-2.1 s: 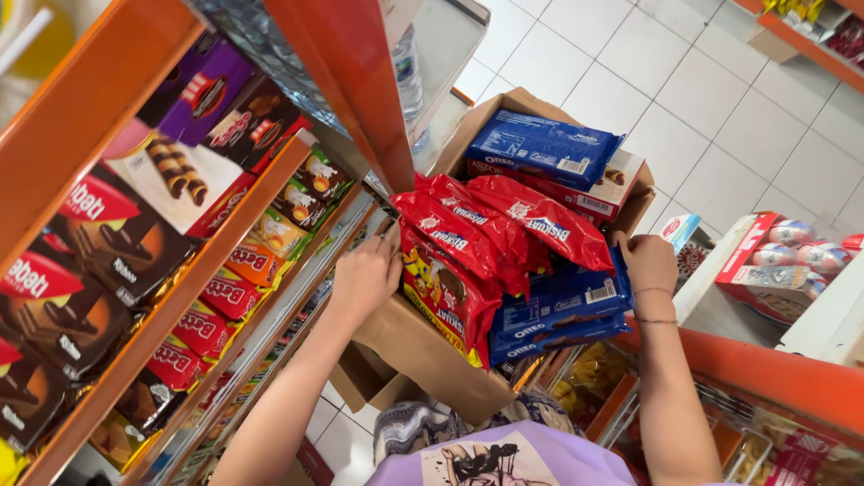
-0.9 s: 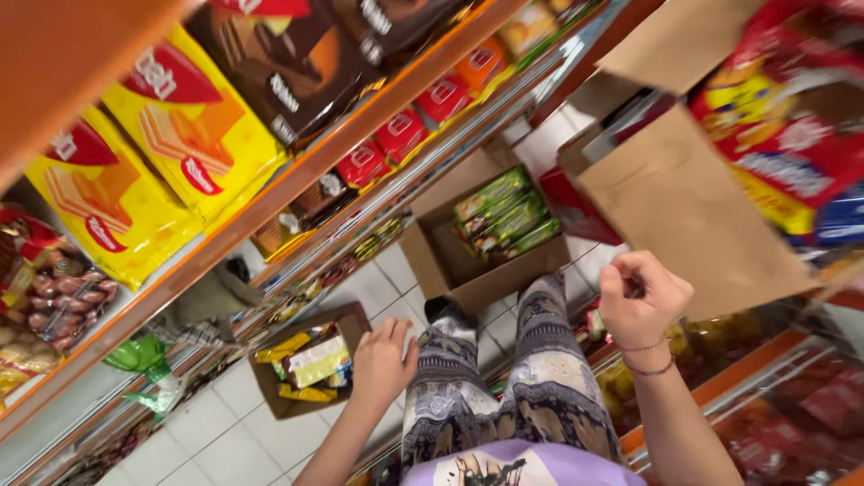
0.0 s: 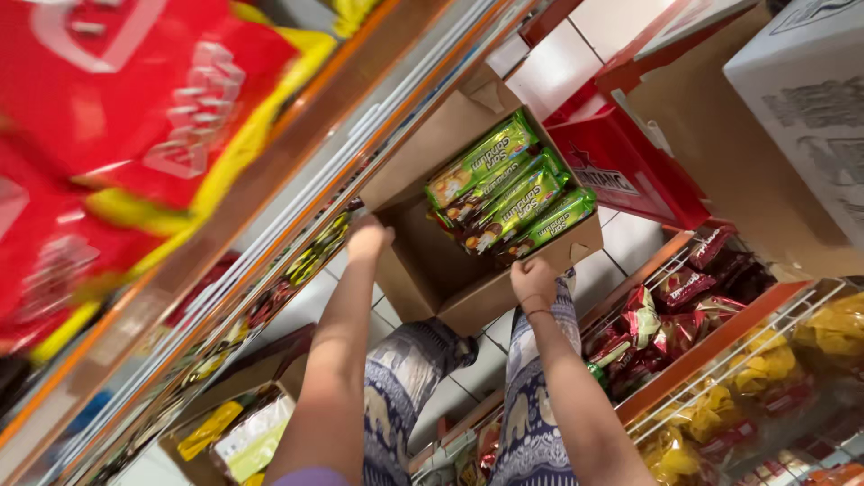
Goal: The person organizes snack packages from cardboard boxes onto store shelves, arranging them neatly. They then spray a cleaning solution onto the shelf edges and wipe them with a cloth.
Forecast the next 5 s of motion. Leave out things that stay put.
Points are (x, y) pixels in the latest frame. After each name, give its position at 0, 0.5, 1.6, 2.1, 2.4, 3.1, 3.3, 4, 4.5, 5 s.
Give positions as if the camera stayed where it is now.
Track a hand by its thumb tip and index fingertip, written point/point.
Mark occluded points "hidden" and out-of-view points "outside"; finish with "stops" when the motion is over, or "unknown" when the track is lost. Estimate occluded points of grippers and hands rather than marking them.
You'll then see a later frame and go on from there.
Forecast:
cardboard box of green Sari Gandum packs: (475, 216) (461, 231) (465, 254) (471, 265) (457, 284) (375, 386) (367, 403) (359, 440) (349, 416) (339, 392)
left hand: (391, 230)/(371, 225) (398, 275)/(385, 288) (396, 310)/(393, 314) (395, 325)/(388, 333) (381, 355)/(376, 357) (350, 483)/(355, 482) outside outside outside (388, 453)/(399, 450)
right hand: (518, 261)/(524, 271) (575, 184)/(581, 181) (569, 230)/(569, 223) (585, 242)/(587, 233) (572, 251)/(574, 242) (430, 283)/(434, 268) (380, 291)/(382, 275) (329, 318)/(326, 304) (294, 313)/(290, 302) (287, 301)/(281, 290)

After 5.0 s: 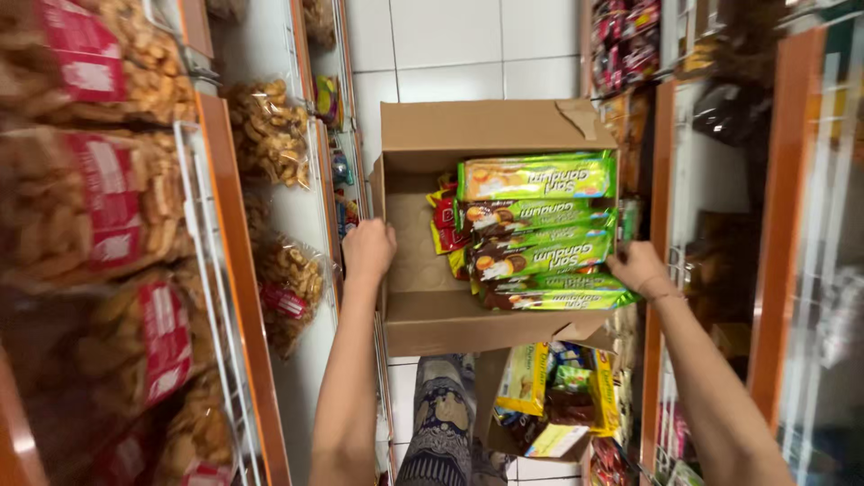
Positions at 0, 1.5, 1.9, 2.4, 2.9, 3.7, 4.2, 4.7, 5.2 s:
cardboard box of green Sari Gandum packs: (494, 232) (508, 247) (512, 9) stops
left hand: (389, 227)/(380, 235) (413, 259)/(412, 262) (498, 284)/(483, 271) (703, 411)/(689, 385) (770, 338)/(738, 328) outside unknown
right hand: (606, 258)/(611, 251) (607, 277)/(605, 275) (618, 297)/(617, 291) (719, 418)/(719, 406) (740, 459)/(744, 451) outside outside unknown

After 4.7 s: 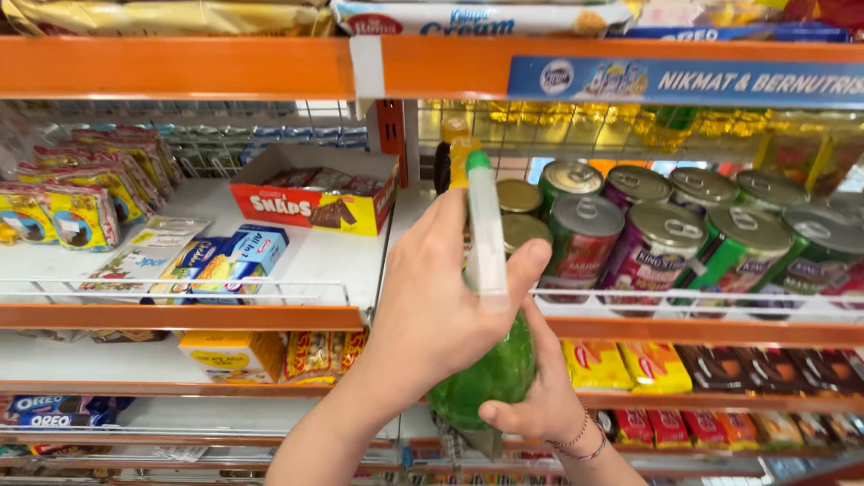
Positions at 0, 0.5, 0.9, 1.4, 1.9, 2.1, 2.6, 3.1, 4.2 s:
green spray bottle: (482, 344) (575, 315) (677, 327) (820, 357) outside outside outside outside (762, 449)
left hand: (542, 256)/(491, 221) (687, 198)/(613, 188) (854, 225)/(759, 196) outside outside outside outside outside (810, 394)/(766, 365)
right hand: (488, 407)/(505, 284) (597, 362)/(592, 257) (698, 370)/(700, 278) (857, 391)/outside outside outside outside outside/(850, 458) outside/(690, 417)

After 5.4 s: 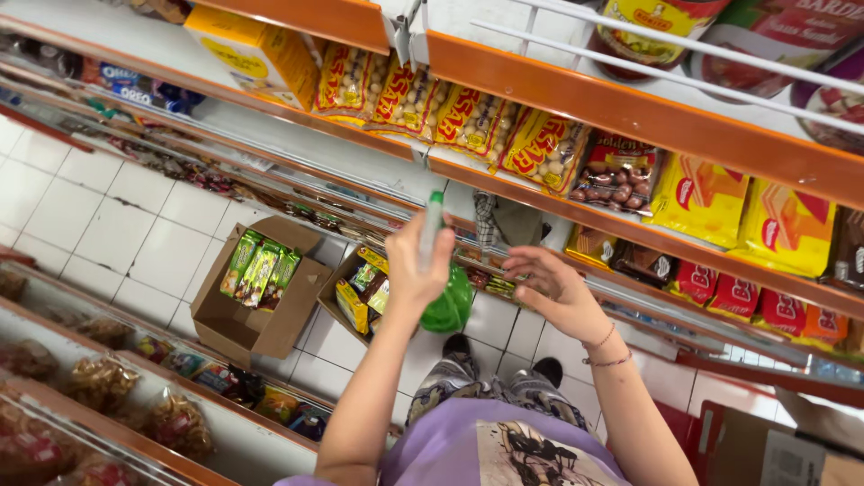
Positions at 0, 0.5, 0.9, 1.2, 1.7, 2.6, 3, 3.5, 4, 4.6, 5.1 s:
green spray bottle: (443, 290) (518, 285) (715, 333) outside outside outside (848, 402) (508, 317) (437, 218) (459, 198) (458, 191)
left hand: (451, 226)/(447, 221) (541, 267)/(531, 257) (684, 313)/(660, 297) (785, 354)/(746, 334) outside/(846, 392) outside (830, 397)/(806, 327) (467, 319)/(468, 307) (424, 257)/(426, 244) (461, 234)/(464, 233) (438, 235)/(456, 244)
right hand: (518, 293)/(510, 254) (557, 296)/(558, 268) (712, 325)/(712, 306) (800, 379)/(799, 360) (862, 460)/(858, 441) (837, 452)/(827, 431) (723, 357)/(672, 330) (533, 291)/(521, 282) (524, 247)/(543, 238) (539, 238)/(544, 246) (548, 249)/(552, 237)

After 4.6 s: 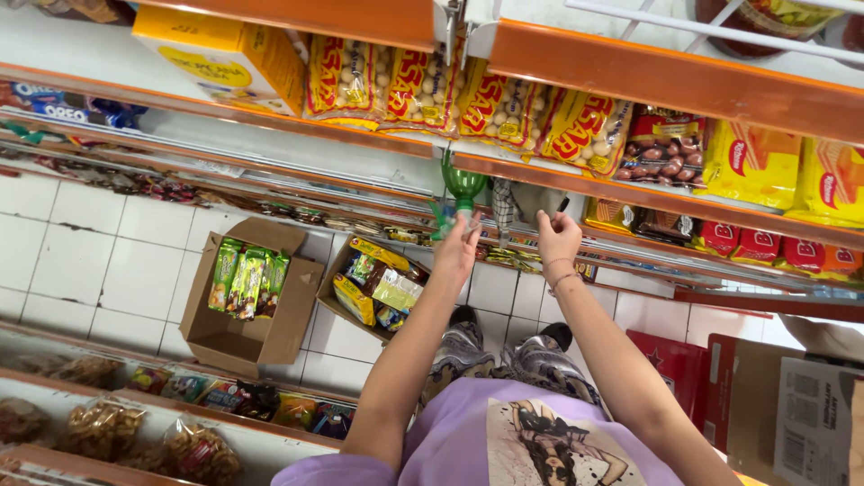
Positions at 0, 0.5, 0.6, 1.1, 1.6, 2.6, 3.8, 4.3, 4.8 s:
green spray bottle: (462, 182) (463, 177) (453, 214) stops
olive-green cleaning cloth: (537, 204) (552, 220) (542, 246) hidden hidden hidden hidden hidden hidden
left hand: (459, 218)/(461, 215) (437, 222)/(455, 228) (459, 245)/(455, 230) (595, 274)/(573, 182) unknown
right hand: (541, 214)/(546, 221) (561, 228)/(563, 216) (548, 250)/(554, 237) (693, 274)/(713, 240) unknown

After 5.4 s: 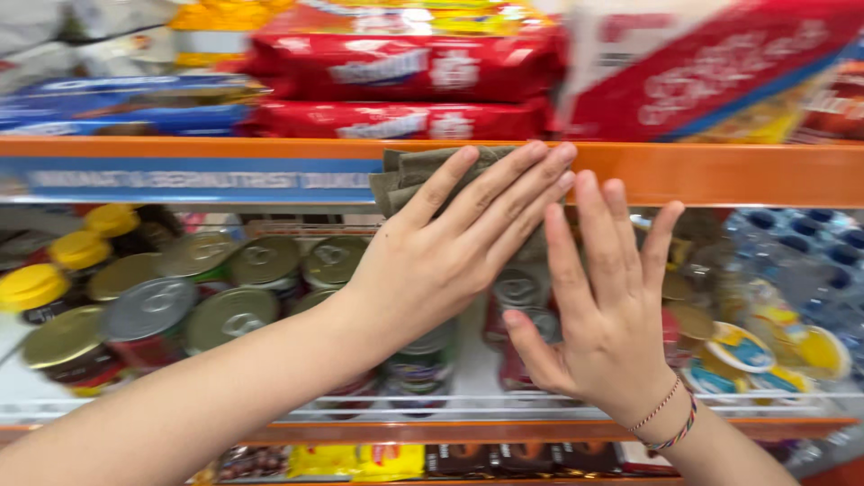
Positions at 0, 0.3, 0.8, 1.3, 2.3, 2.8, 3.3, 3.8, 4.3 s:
olive-green cleaning cloth: (459, 196) (245, 184) outside outside (132, 401) (198, 383) (191, 387) (424, 413) (636, 424)
left hand: (502, 236)/(556, 162) (307, 214)/(323, 141) outside outside (165, 396)/(132, 361) (218, 391)/(222, 352) (223, 402)/(219, 372) (432, 427)/(463, 401) (638, 446)/(683, 413)
right hand: (508, 305)/(557, 208) (337, 293)/(326, 187) (131, 302)/(78, 186) (144, 282)/(94, 180) (248, 442)/(240, 431) (286, 448)/(283, 433) (342, 445)/(342, 429) (493, 449)/(501, 434) outside

